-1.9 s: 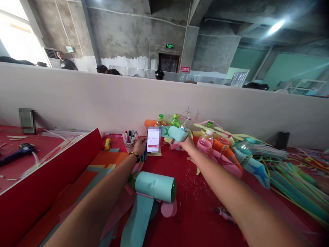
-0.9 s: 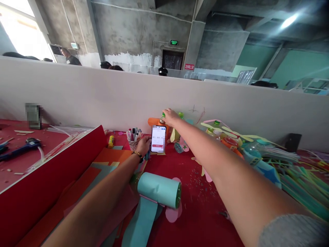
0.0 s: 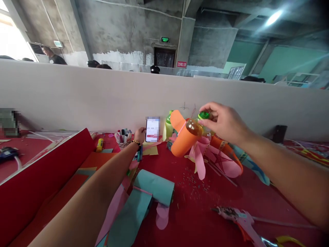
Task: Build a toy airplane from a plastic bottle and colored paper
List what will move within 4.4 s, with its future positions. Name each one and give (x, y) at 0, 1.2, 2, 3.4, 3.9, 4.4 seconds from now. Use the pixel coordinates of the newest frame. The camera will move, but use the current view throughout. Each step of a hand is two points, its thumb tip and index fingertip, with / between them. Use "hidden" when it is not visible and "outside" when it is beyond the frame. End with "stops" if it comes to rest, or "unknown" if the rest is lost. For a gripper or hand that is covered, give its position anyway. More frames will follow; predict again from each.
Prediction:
clear plastic bottle with green cap: (189, 134) (215, 178) outside outside outside outside
orange paper airplane sleeve with wings: (184, 139) (209, 190) outside outside outside outside
right hand: (198, 120)/(199, 114) (239, 161)/(233, 149) outside outside outside outside

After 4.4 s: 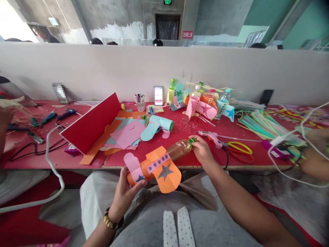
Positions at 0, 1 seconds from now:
clear plastic bottle with green cap: (172, 152) (179, 153)
orange paper airplane sleeve with wings: (155, 167) (145, 182)
left hand: (144, 179)/(135, 167) (134, 186)/(135, 187)
right hand: (192, 143)/(191, 138) (198, 138)/(199, 140)

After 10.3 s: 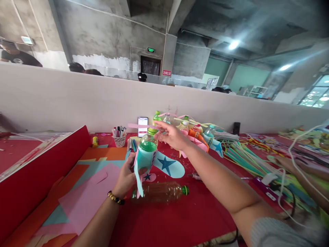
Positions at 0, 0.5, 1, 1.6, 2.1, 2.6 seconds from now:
clear plastic bottle with green cap: (160, 192) (160, 192) (160, 192) (160, 192) (160, 192) (167, 203)
green bottle airplane with light blue paper: (147, 155) (159, 140) (168, 135) (167, 134) (169, 136) (169, 136)
left hand: (147, 167)/(143, 154) (143, 162)/(135, 150) (142, 162)/(136, 152) (143, 162)/(137, 153) (144, 164)/(141, 156) (153, 190)/(150, 177)
right hand: (155, 136)/(153, 124) (159, 123)/(160, 120) (169, 123)/(170, 120) (169, 120)/(170, 113) (171, 187)/(169, 166) (175, 209)/(176, 183)

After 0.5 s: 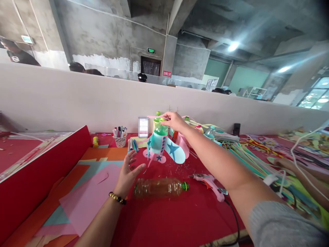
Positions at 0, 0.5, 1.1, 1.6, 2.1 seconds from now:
clear plastic bottle with green cap: (160, 187) (160, 187) (160, 187) (160, 187) (169, 203)
green bottle airplane with light blue paper: (159, 141) (168, 135) (167, 135) (169, 137) (169, 137)
left hand: (144, 163)/(136, 151) (144, 162)/(137, 152) (144, 163)/(138, 153) (145, 165)/(142, 156) (154, 190)/(151, 178)
right hand: (161, 124)/(161, 120) (170, 123)/(170, 120) (170, 121)/(171, 114) (172, 188)/(170, 167) (176, 209)/(177, 183)

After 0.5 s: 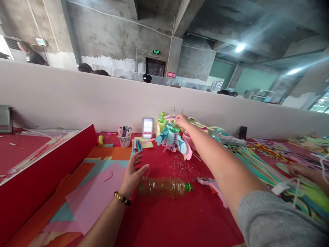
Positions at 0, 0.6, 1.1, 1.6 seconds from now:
clear plastic bottle with green cap: (164, 187) (164, 187) (164, 187) (173, 206)
left hand: (148, 163)/(141, 153) (148, 164)/(142, 153) (150, 165)/(146, 156) (158, 192)/(156, 179)
right hand: (175, 124)/(175, 121) (175, 122)/(176, 115) (177, 191)/(175, 169) (180, 213)/(182, 186)

